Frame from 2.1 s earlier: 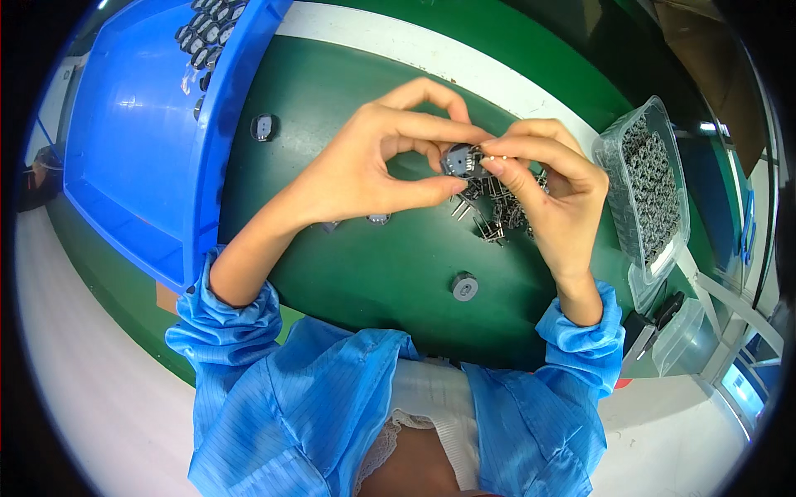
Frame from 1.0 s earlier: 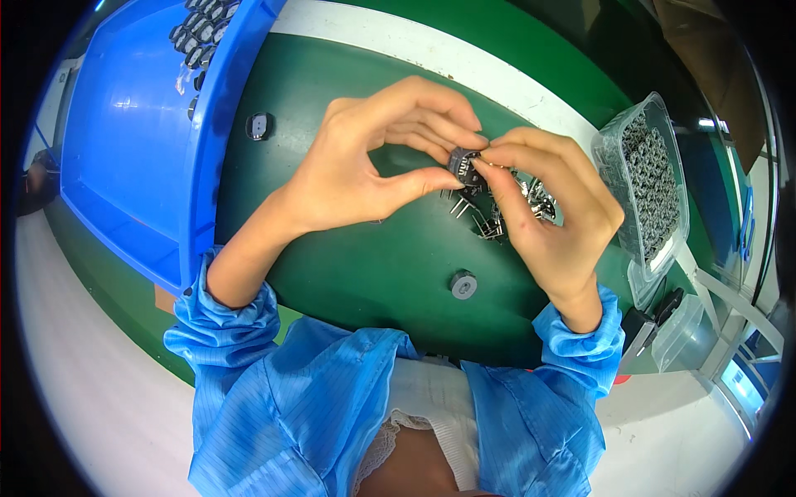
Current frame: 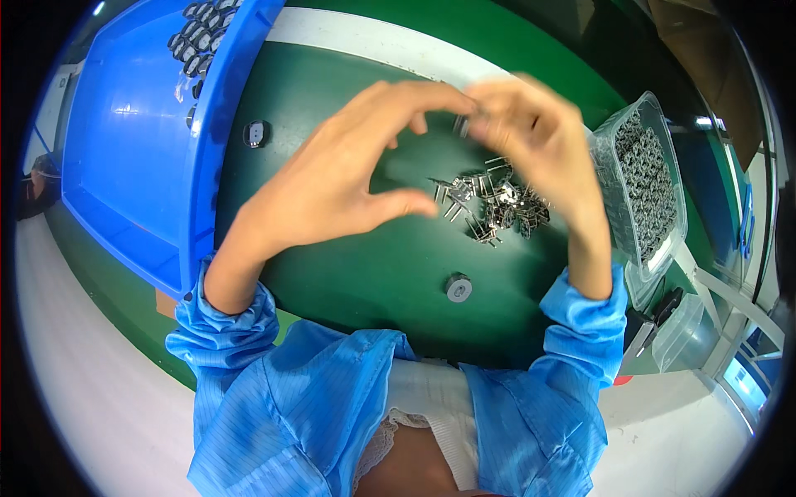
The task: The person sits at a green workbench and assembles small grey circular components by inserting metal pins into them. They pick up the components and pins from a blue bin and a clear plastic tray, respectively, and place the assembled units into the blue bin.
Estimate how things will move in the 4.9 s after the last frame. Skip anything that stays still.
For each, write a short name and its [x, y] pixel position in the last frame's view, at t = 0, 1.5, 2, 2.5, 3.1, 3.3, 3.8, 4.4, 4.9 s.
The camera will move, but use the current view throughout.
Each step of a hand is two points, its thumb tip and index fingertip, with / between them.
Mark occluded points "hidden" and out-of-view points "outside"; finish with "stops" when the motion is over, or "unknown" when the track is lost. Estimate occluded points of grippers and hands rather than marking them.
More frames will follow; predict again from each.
grey round component: [465, 124] [464, 15] [464, 15] [464, 15] hidden hidden hidden hidden hidden
grey round component: hidden [442, 177] [447, 184] [445, 195] [451, 149] [538, 49] [515, 43] stops
grey round component: [322, 231] [322, 231] [322, 231] [322, 231] [322, 231] [322, 231] [375, 153] [408, 143] [437, 156]
metal pin insert: hidden hidden hidden hidden hidden hidden hidden [492, 188] [465, 171]
left hand: [429, 215]/[449, 141] [443, 197]/[460, 140] [448, 207]/[459, 131] [448, 214]/[428, 169] [434, 212]/[419, 136] [322, 229]/[338, 171] [369, 150]/[367, 140] [416, 163]/[452, 141] [437, 185]/[454, 122]
right hand: [476, 116]/[479, 92] [462, 172]/[464, 154] [464, 173]/[472, 163] [457, 181]/[470, 178] [473, 136]/[472, 113] [539, 44]/[537, 35] [493, 192]/[467, 164] [506, 186]/[484, 166] [471, 183]/[465, 152]

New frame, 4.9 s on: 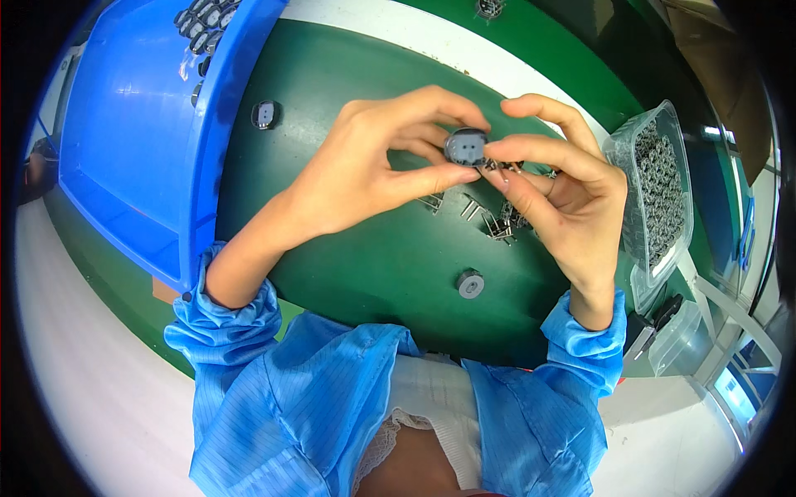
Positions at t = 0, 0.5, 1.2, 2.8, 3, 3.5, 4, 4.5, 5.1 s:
grey round component: [466, 148] [468, 166] [468, 185] [523, 25] [523, 25] [523, 25] [523, 25] [523, 25] hidden
grey round component: [265, 116] [265, 116] [265, 116] [442, 144] [448, 146] [451, 145] [458, 150] [461, 164] [495, 120]
metal pin insert: [493, 165] [479, 181] [487, 170] hidden hidden hidden hidden hidden hidden
left hand: [460, 177]/[480, 113] [463, 188]/[477, 136] [464, 202]/[467, 157] [422, 165]/[453, 120] [438, 180]/[455, 128] [438, 176]/[452, 129] [437, 166]/[449, 124] [443, 177]/[458, 138] [445, 160]/[462, 129]
right hand: [497, 178]/[494, 145] [493, 173]/[503, 153] [479, 178]/[492, 128] [491, 166]/[494, 155] [482, 175]/[454, 167] [483, 167]/[481, 142] [480, 152]/[489, 134] [482, 162]/[491, 155] [499, 116]/[492, 101]

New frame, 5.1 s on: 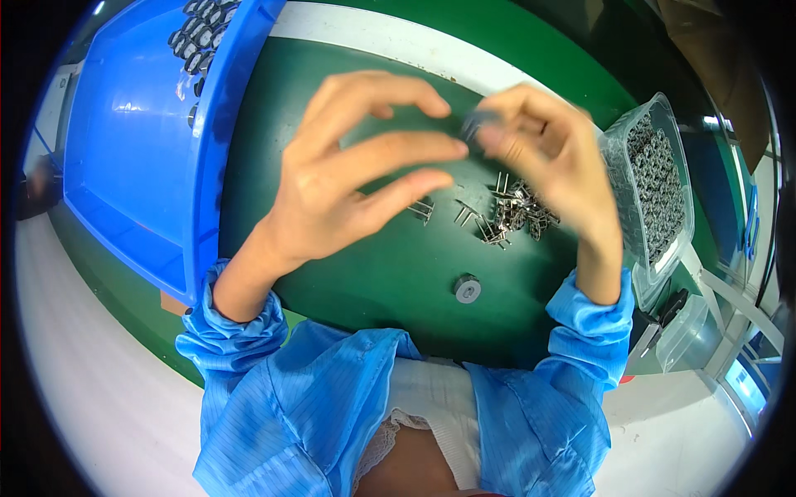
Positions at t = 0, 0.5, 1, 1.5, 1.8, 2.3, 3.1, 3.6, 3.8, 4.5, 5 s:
grey round component: [480, 127] [397, 43] outside stops
grey round component: [466, 288] [438, 214] [394, 116] [414, 153] [449, 155] [450, 177] [445, 198] [442, 198] [447, 193] [445, 198] [554, 35]
metal pin insert: [422, 209] [422, 209] [435, 211] [482, 191] [484, 158] [457, 188] [459, 188] [453, 185] [460, 181] hidden hidden
left hand: [434, 169]/[447, 138] [442, 295]/[477, 287] [406, 159]/[408, 82] [430, 181]/[437, 146] [447, 186]/[462, 123] [450, 201]/[455, 125] [445, 215]/[449, 162] [439, 203]/[395, 189] [437, 200]/[412, 187] [434, 195]/[397, 194] [92, 259]/[76, 262]
right hand: [487, 122]/[480, 107] [529, 98]/[535, 81] [436, 217]/[438, 193] [484, 190]/[467, 169] [482, 161]/[485, 146] [469, 174]/[472, 163] [464, 187]/[469, 174] [465, 186]/[470, 178] [464, 183]/[473, 178] [445, 180]/[442, 153] [546, 37]/[564, 27]

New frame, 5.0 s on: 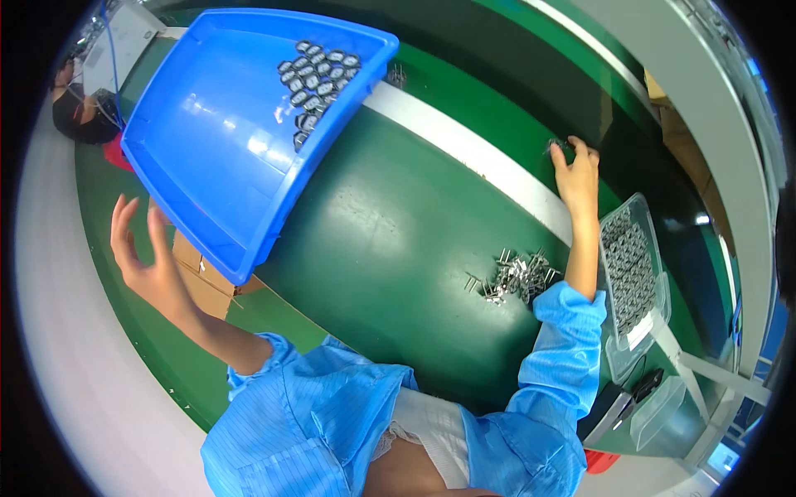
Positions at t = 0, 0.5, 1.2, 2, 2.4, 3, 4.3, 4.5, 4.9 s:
large blue plastic bin: [243, 130] [250, 115] [172, 158] [153, 186] [156, 187] [164, 191] [170, 196] [175, 194] [178, 193]
grey round component: [558, 148] [385, 71] stops
pile of grey round components: [316, 82] [316, 82] [300, 123] [318, 132] [313, 169] [308, 190] [284, 223] [290, 221] [298, 218]
left hand: [160, 205]/[140, 199] [171, 178]/[172, 175] [128, 272]/[102, 272] [132, 339]/[96, 344] [125, 327]/[111, 316] [128, 331]/[119, 321] [137, 333]/[115, 322] [128, 334]/[113, 329] [122, 333]/[88, 343]
right hand: [555, 148]/[571, 139] [422, 233]/[434, 172] [320, 167]/[381, 110] [259, 62]/[277, 15] [285, 107]/[300, 78] [297, 131]/[310, 108] [322, 228]/[317, 180] [464, 132]/[476, 108] [465, 152]/[460, 139]

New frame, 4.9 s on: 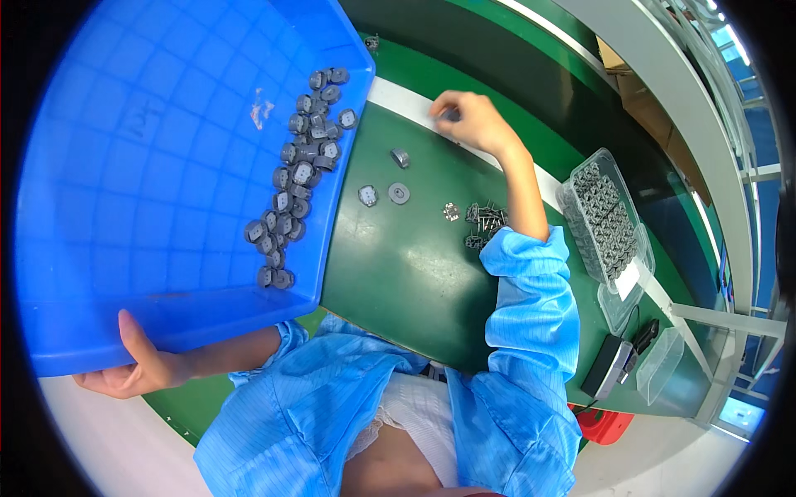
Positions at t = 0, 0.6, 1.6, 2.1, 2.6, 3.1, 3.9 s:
large blue plastic bin: [177, 164] [180, 164] [181, 173] [181, 176] [181, 177] [183, 175] [180, 185]
pile of grey round components: [302, 168] [305, 169] [292, 203] [287, 217] [290, 216] [290, 225] [283, 240]
left hand: [112, 307]/[75, 323] [120, 310]/[74, 332] [117, 312]/[71, 343] stops
right hand: [443, 128]/[437, 118] [310, 82]/[324, 64] [303, 138]/[304, 120] [282, 188]/[290, 151] [310, 175]/[329, 158] [292, 164]/[298, 149] [275, 274]/[265, 257]

